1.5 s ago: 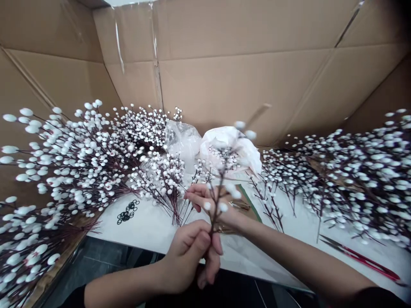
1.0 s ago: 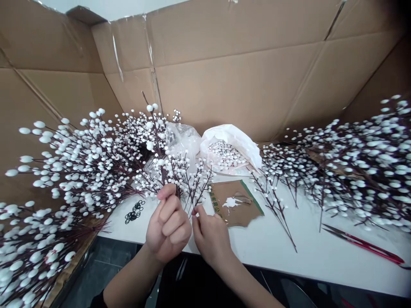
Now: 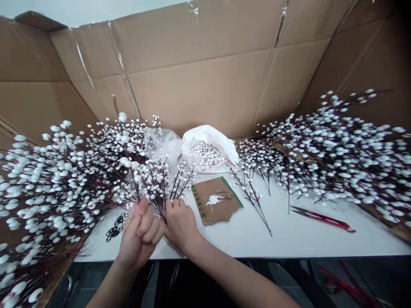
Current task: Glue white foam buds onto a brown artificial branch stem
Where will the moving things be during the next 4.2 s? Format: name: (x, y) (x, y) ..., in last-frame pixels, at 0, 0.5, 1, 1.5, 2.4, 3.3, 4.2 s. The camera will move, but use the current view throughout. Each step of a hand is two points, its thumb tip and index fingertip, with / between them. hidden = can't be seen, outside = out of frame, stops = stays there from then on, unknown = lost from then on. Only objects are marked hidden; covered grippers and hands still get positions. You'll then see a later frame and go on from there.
brown branch stem with white buds: (130, 158) (186, 142) (192, 162) (190, 154) (204, 147) (210, 154) (211, 155)
white foam bud: hidden hidden hidden (208, 159) (207, 166) (206, 168) (205, 169)
left hand: (143, 201)/(144, 214) (189, 178)/(193, 185) (190, 188)/(195, 198) (189, 174)/(190, 186) (205, 168)/(204, 179) (205, 172)/(206, 182) (204, 174)/(206, 183)
right hand: (159, 217)/(167, 209) (213, 161)/(216, 164) (209, 162)/(209, 163) (207, 158)/(207, 158) (206, 167)/(205, 165) (206, 168)/(207, 169) (205, 169)/(206, 172)

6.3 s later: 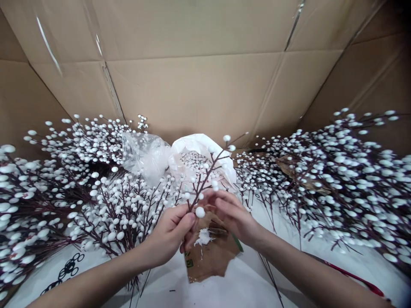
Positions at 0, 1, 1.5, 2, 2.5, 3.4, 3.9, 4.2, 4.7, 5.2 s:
brown branch stem with white buds: (207, 177) (256, 215) (266, 214) (255, 223) (240, 235) (235, 232) (229, 232) (228, 235) (228, 237) (231, 237)
white foam bud: hidden hidden hidden (207, 205) (217, 224) (218, 228) (217, 229) (215, 226) (215, 225) (218, 227)
left hand: (197, 210)/(189, 230) (205, 193)/(204, 195) (203, 181)/(201, 176) (212, 206)/(213, 202) (221, 224)/(219, 218) (223, 228)/(219, 225) (221, 226)/(217, 223) (217, 223)/(212, 221) (217, 225)/(212, 223) (222, 225)/(216, 222)
right hand: (213, 200)/(203, 201) (256, 211)/(257, 219) (263, 203)/(260, 214) (244, 221)/(250, 234) (227, 223)/(237, 245) (227, 219)/(230, 242) (224, 220)/(227, 240) (220, 223)/(224, 240) stops

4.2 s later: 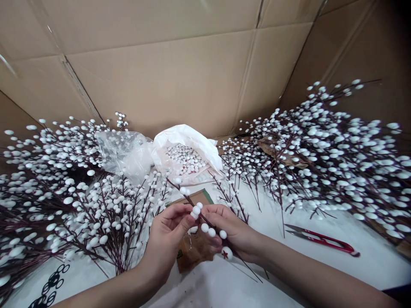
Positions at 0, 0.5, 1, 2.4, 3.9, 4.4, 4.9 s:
brown branch stem with white buds: (207, 222) (207, 223) (211, 223) (217, 252) (224, 251) (224, 251) (217, 248)
left hand: (196, 211)/(193, 210) (196, 213)/(193, 212) (200, 213)/(196, 211) (185, 182)/(183, 184) (204, 211)/(200, 209) (202, 213)/(200, 211) (201, 210)/(200, 208)
right hand: (198, 211)/(204, 227) (199, 210)/(203, 227) (201, 212)/(205, 226) (213, 221)/(213, 217) (203, 215)/(211, 221) (202, 216)/(210, 221) (202, 213)/(207, 217)

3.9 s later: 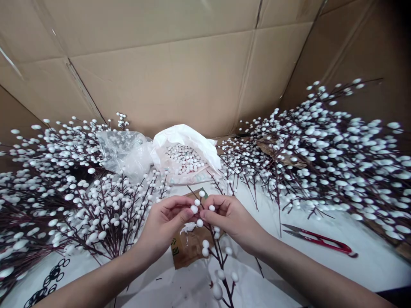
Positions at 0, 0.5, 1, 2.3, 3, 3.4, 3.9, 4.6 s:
brown branch stem with white buds: (217, 246) (217, 247) (210, 244) (207, 252) (216, 244) (226, 240) (230, 240) (231, 244)
left hand: (198, 208)/(195, 206) (197, 210)/(196, 208) (195, 207)/(195, 205) (195, 214)/(195, 213) (194, 220)/(204, 201) (180, 200)/(187, 195) (184, 178)/(182, 173) (184, 177)/(181, 173)
right hand: (197, 211)/(206, 218) (197, 213)/(205, 218) (197, 210)/(202, 214) (191, 217)/(203, 224) (210, 192)/(211, 201) (211, 189)/(213, 202) (208, 192)/(209, 201) (207, 194)/(210, 204)

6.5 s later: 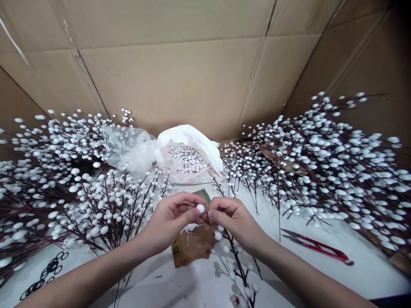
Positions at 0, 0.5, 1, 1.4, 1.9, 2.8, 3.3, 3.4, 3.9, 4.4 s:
brown branch stem with white buds: (235, 255) (234, 257) (231, 256) (232, 257) (231, 257) (230, 261) (226, 213) (232, 216) (208, 238) (82, 217)
white foam bud: (200, 209) (200, 211) (199, 209) (199, 211) (199, 211) (198, 216) (217, 186) (229, 162) (242, 131) hidden
left hand: (207, 210)/(206, 206) (205, 215)/(205, 210) (202, 209)/(203, 207) (203, 213)/(204, 211) (204, 213)/(204, 212) (204, 216)/(204, 214) (196, 212)/(202, 213) (201, 233)/(207, 238) outside (99, 236)/(92, 256)
right hand: (206, 213)/(212, 222) (206, 214)/(211, 225) (204, 214)/(209, 224) (203, 213)/(208, 222) (202, 215)/(207, 223) (200, 216)/(204, 225) (214, 187)/(221, 205) (224, 168)/(230, 183) (254, 153)/(228, 161) unknown

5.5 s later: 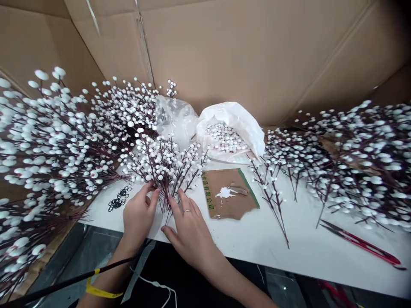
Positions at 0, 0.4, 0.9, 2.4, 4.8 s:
brown branch stem with white buds: (152, 164) (150, 161) (145, 166) (123, 165) (138, 173)
left hand: (158, 189)/(155, 184) (156, 188)/(155, 189) (153, 189)/(153, 191) (130, 191)/(133, 192) (143, 200)/(144, 213)
right hand: (165, 225)/(169, 197) (167, 226)/(167, 204) (170, 220)/(171, 196) (163, 211)/(182, 178) (289, 212)/(288, 217)

